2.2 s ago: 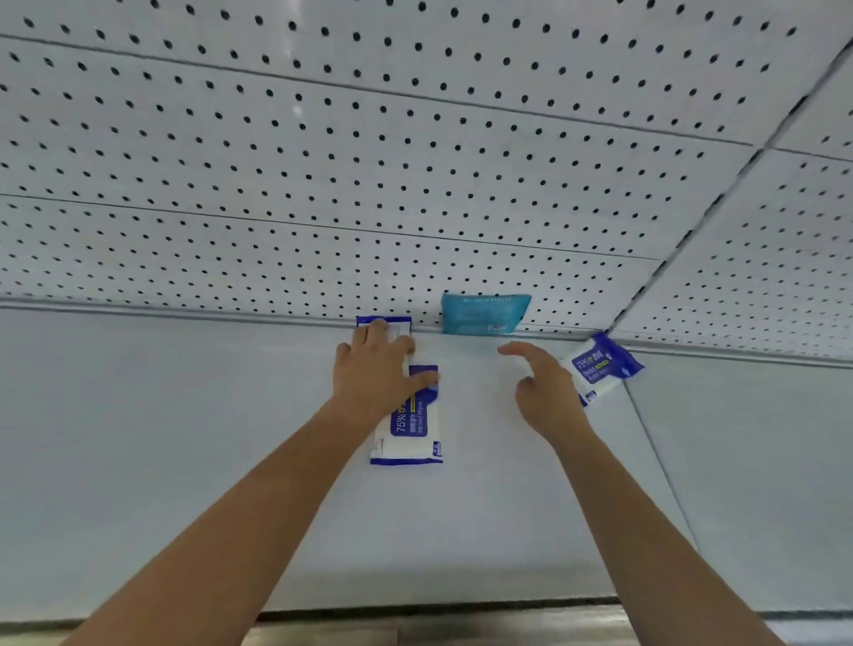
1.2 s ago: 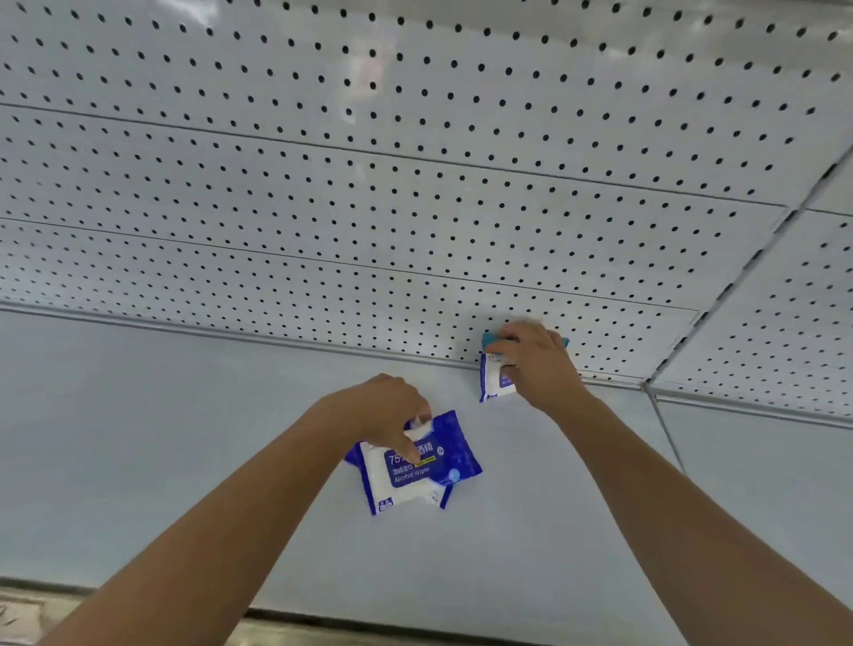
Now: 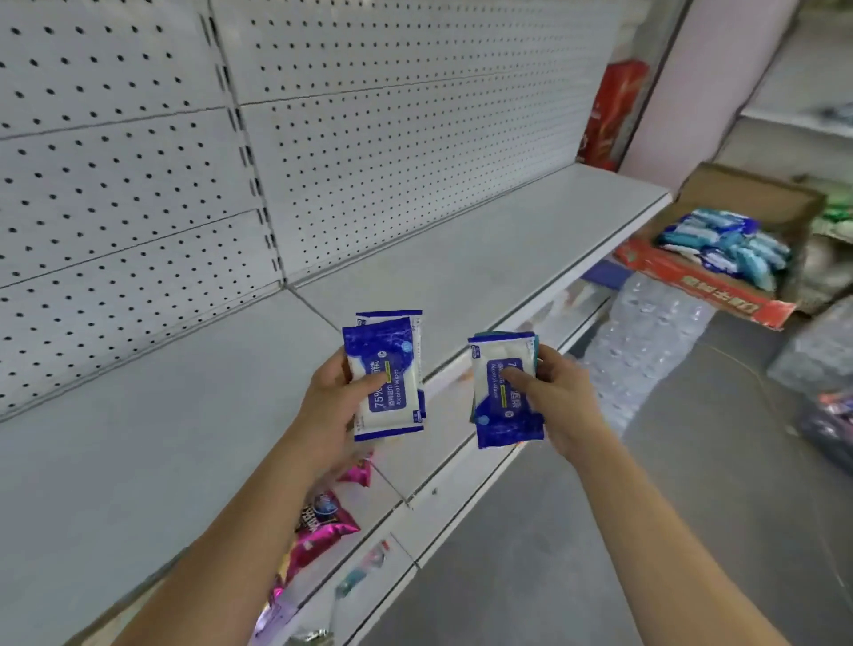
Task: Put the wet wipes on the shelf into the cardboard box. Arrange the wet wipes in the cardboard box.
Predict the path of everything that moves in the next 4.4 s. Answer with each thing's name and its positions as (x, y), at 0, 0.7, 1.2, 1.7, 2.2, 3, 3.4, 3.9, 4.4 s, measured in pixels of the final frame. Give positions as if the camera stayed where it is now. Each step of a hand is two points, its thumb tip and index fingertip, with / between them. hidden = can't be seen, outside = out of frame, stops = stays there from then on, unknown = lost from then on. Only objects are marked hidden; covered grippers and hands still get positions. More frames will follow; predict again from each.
blue and white wipes pack: (381, 380) (817, 370) (850, 281) outside (813, 218) (814, 208) (809, 201) (762, 208) (730, 233)
blue and white wipes pack: (400, 321) (778, 339) (816, 279) (806, 237) hidden hidden (768, 246) (760, 250) (760, 250)
blue and white wipes pack: (505, 389) outside outside outside (828, 227) (792, 225) (789, 208) (745, 197) (709, 235)
teal wipes pack: (485, 336) (839, 433) hidden hidden hidden hidden (800, 229) hidden hidden
left hand: (387, 380)/(384, 355) (734, 382)/(736, 364) (788, 308)/(785, 295) (803, 260)/(794, 254) (767, 248)/(759, 242) (773, 236)/(760, 238) (760, 234)/(755, 227) (708, 240)/(706, 230) (690, 258)/(676, 261)
right hand: (505, 376)/(510, 356) outside outside outside (813, 225)/(811, 223) (773, 232)/(766, 230) (768, 208)/(756, 208) (728, 208)/(718, 205) (692, 244)/(680, 242)

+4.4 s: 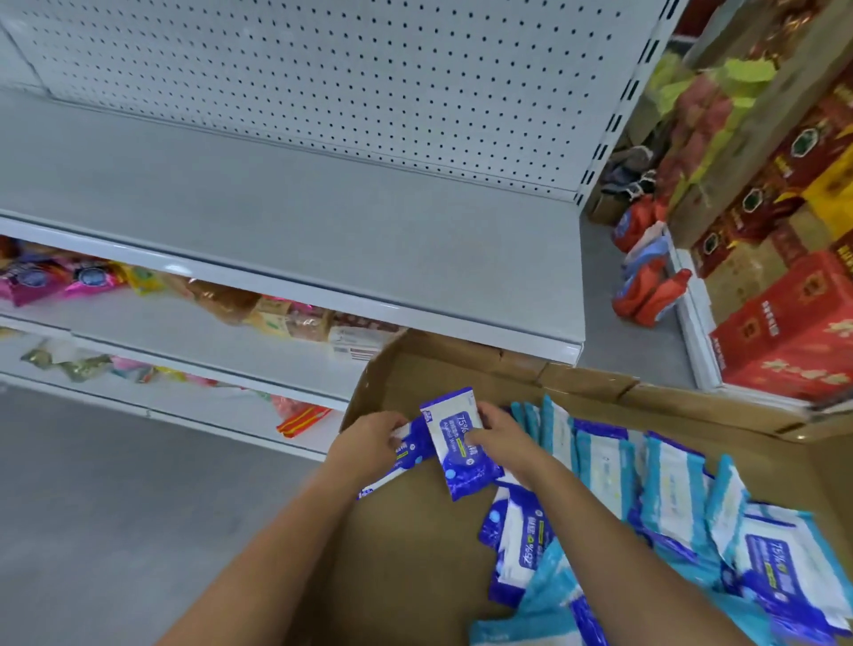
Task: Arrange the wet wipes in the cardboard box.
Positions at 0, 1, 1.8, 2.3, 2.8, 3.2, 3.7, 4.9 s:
blue and white wipes pack: (404, 453) (452, 380) (440, 380) stops
blue and white wipes pack: (461, 442) (501, 403) (507, 398) stops
blue and white wipes pack: hidden hidden (526, 504) (454, 501) (454, 513) (423, 529) (442, 413) (434, 406)
blue and white wipes pack: hidden hidden hidden (559, 518) (553, 509) (551, 511) (504, 425) (503, 426)
blue and white wipes pack: (522, 543) (522, 543) (522, 543) (522, 543) (522, 543) (522, 543) (522, 543) (479, 550)
left hand: (408, 439)/(404, 422) (446, 373)/(447, 350) (510, 492)/(516, 488) (435, 492)/(430, 487) (441, 526)/(498, 505) (425, 511)/(440, 490) (430, 396)/(442, 376) (480, 535)/(497, 506)
right hand: (466, 437)/(458, 413) (512, 396)/(508, 370) (568, 533)/(546, 492) (580, 512)/(582, 495) (567, 519)/(568, 481) (558, 508)/(559, 488) (507, 424)/(503, 396) (647, 635)/(613, 584)

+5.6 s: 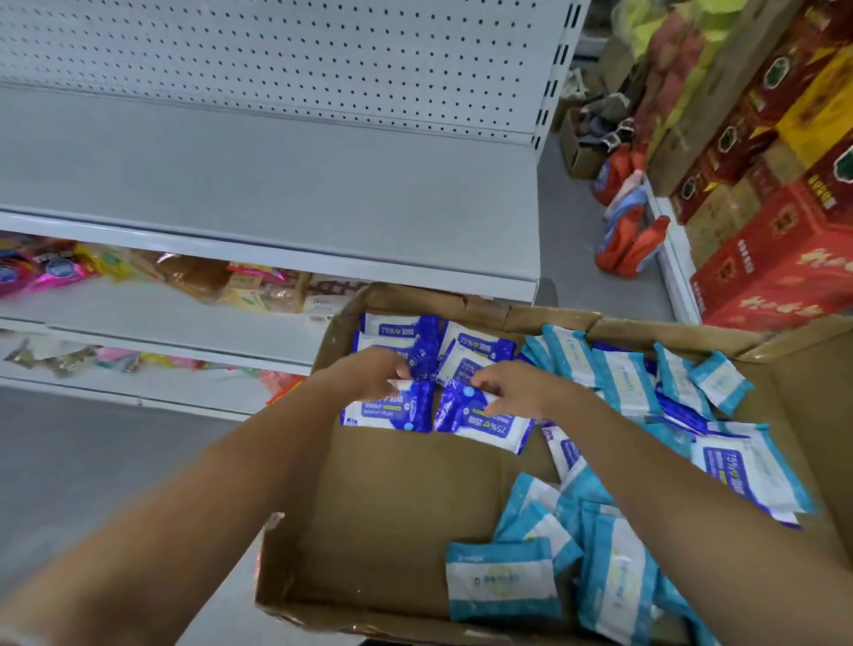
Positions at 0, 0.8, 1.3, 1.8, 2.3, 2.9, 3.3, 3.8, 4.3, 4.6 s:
blue and white wipes pack: (484, 417) (462, 370) (471, 413) (476, 418) (483, 420) (483, 420) hidden hidden hidden hidden
blue and white wipes pack: (388, 405) (383, 400) (385, 400) (378, 380) stops
blue and white wipes pack: hidden hidden hidden hidden (589, 459) (495, 413) (378, 416) stops
blue and white wipes pack: (565, 450) (565, 450) (564, 449) (563, 448) (610, 456) (565, 399) (460, 422) (463, 428) (459, 419) (459, 419)
blue and white wipes pack: hidden hidden hidden hidden hidden hidden hidden (546, 388) (564, 390) (566, 390)
blue and white wipes pack: hidden hidden hidden hidden hidden hidden hidden (563, 454) (631, 471) (636, 475)
teal wipes pack: hidden hidden hidden hidden hidden (585, 483) (585, 483) (585, 483) (617, 488) (626, 484)
left hand: (391, 389)/(403, 378) (391, 382)/(397, 372) (390, 387)/(401, 368) (470, 397)/(483, 385) (568, 462)/(590, 433) (482, 406)/(498, 386) (373, 402)/(377, 384) (497, 401)/(496, 413) (558, 393)/(556, 402) (565, 383)/(556, 387)
right hand: (488, 411)/(473, 393) (471, 380)/(475, 344) (485, 411)/(467, 385) (550, 422)/(539, 412) (620, 445)/(629, 436) (579, 398)/(577, 384) (454, 408)/(442, 392) (560, 467)/(544, 445) (630, 470)/(636, 455) (637, 481)/(629, 447)

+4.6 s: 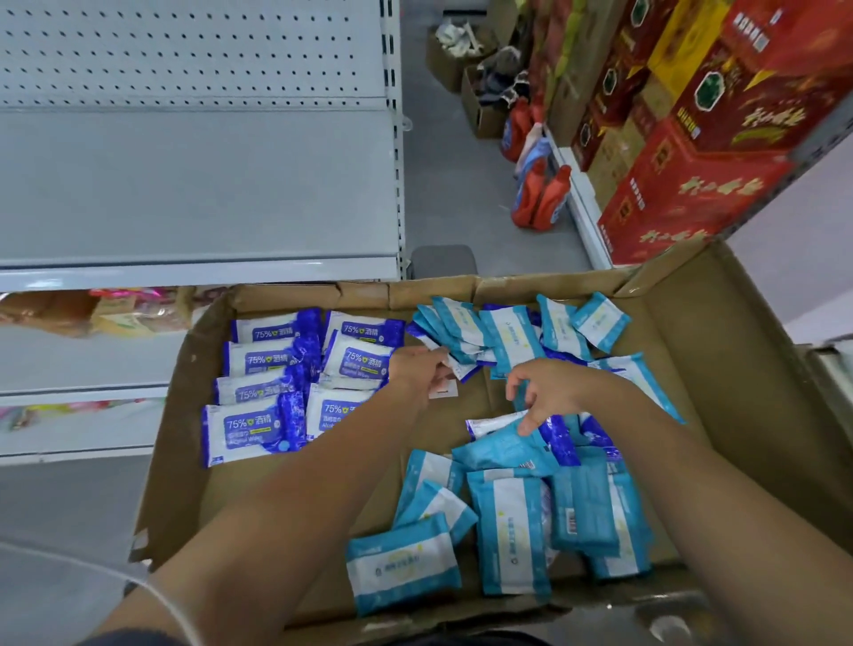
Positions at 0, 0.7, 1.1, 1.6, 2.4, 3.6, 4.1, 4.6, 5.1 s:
blue and white wipes pack: (446, 360) (441, 386) (339, 388) (252, 462) (246, 455) stops
blue and white wipes pack: (522, 429) (537, 404) (502, 375) (342, 462) stops
blue and white wipes pack: hidden hidden hidden hidden (563, 362) (596, 365) (579, 436) (564, 469) (552, 503)
blue and white wipes pack: (608, 411) (608, 411) (608, 411) (608, 411) (609, 415) (639, 406) (649, 400) (611, 392) (622, 389)
left hand: (450, 352)/(441, 358) (440, 379)/(430, 376) (336, 385)/(331, 360) (256, 442)/(271, 415) (512, 394)/(504, 398) (552, 359)/(563, 355) (572, 419)/(559, 383) (540, 449)/(507, 411) (522, 452)/(545, 456)
right hand: (518, 436)/(512, 403) (545, 406)/(524, 380) (503, 363)/(485, 356) (340, 443)/(328, 429) (606, 398)/(617, 398) (653, 406)/(644, 380) (662, 399)/(647, 375) (627, 394)/(614, 370) (637, 389)/(627, 367)

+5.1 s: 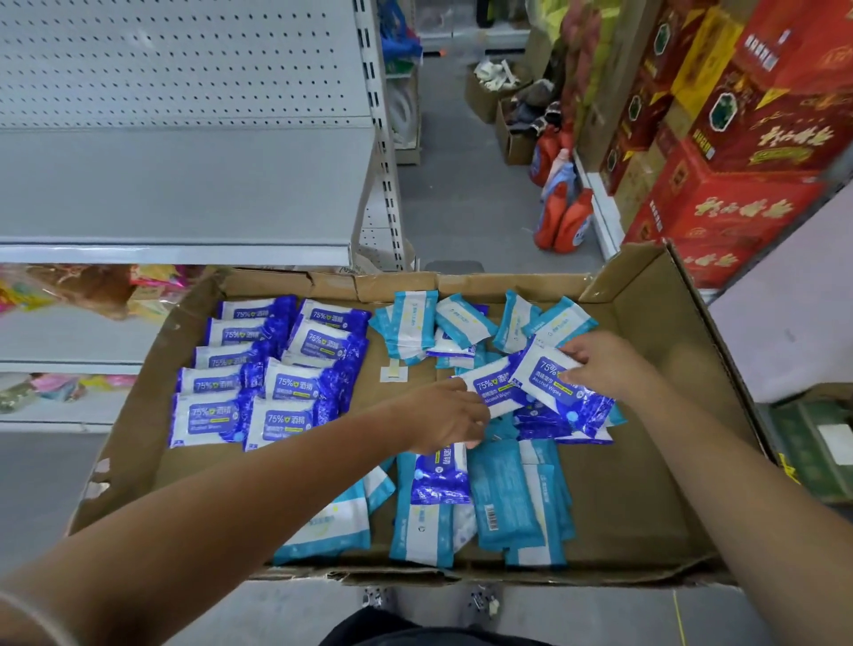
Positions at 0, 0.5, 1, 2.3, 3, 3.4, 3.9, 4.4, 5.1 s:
blue and white wipes pack: (441, 469) (228, 417) (190, 447) (195, 433) stops
blue and white wipes pack: (562, 386) (333, 384) (275, 454) stops
blue and white wipes pack: (493, 386) (493, 386) (493, 386) (414, 364) (187, 464) (168, 481) (175, 464) stops
blue and white wipes pack: (546, 421) (546, 421) (546, 421) (551, 396) (294, 443) (281, 467) (294, 471) stops
blue and white wipes pack: hidden hidden (449, 347) (449, 347) (449, 347) (449, 347) (449, 347) (449, 347) (474, 351)
blue and white wipes pack: hidden hidden hidden hidden (561, 402) (561, 402) (561, 402) (549, 386) (562, 408)
left hand: (444, 431)/(467, 438) (216, 406)/(226, 391) (219, 403)/(242, 380) (406, 364)/(408, 347) (177, 457)/(192, 433) (227, 427)/(240, 409) (357, 511)/(386, 469) (422, 375)/(427, 374) (472, 364)/(464, 328)
right hand: (563, 381)/(560, 361) (334, 381)/(328, 356) (281, 413)/(287, 389) (548, 386)/(550, 364) (279, 441)/(270, 416) (304, 425)/(306, 406) (467, 448)/(448, 411) (543, 388)/(533, 391) (581, 400)/(582, 382)

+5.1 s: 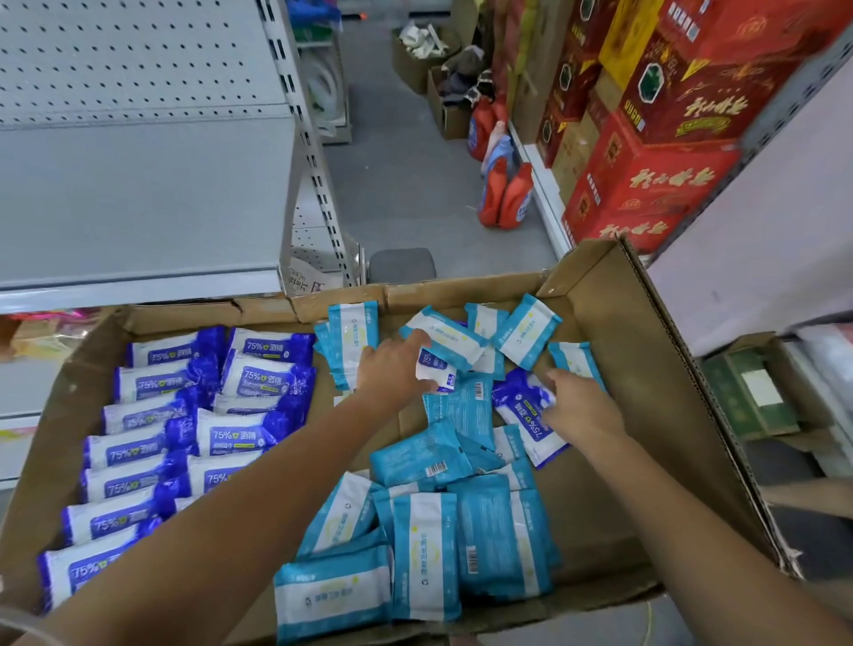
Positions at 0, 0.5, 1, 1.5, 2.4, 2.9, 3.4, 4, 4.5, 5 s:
blue and white wipes pack: (435, 369) (429, 368) (358, 385) (99, 537) hidden hidden outside outside outside hidden
blue and white wipes pack: (530, 416) (523, 423) (511, 385) (245, 457) (245, 582) stops
blue and white wipes pack: hidden (536, 445) (536, 445) (536, 445) (519, 419) (537, 415) (548, 382) (516, 375) (493, 384) (440, 393)
blue and white wipes pack: hidden hidden hidden hidden hidden hidden hidden hidden (423, 569) (365, 481)
teal wipes pack: (425, 554) (425, 554) (425, 554) (425, 554) (425, 554) (425, 554) (442, 545) (441, 540) (477, 554) (459, 547)
teal wipes pack: (420, 457) (420, 457) (420, 457) (420, 457) (420, 457) (439, 459) (486, 455) (519, 439) hidden hidden
left hand: (434, 383)/(422, 344) (429, 375)/(421, 359) (368, 372)/(364, 355) (141, 503)/(160, 473) (395, 431)/(395, 431) (418, 482)/(409, 456) (464, 479)/(463, 452) (393, 495)/(402, 506) (431, 554)/(431, 519) (369, 506)/(364, 492)
right hand: (549, 409)/(548, 388) (532, 431)/(525, 409) (512, 380)/(521, 362) (272, 443)/(271, 419) (515, 403)/(525, 396) (535, 411)/(539, 394) (547, 377)/(552, 354) (523, 367)/(525, 343) (496, 375)/(498, 349) (448, 385)/(451, 352)

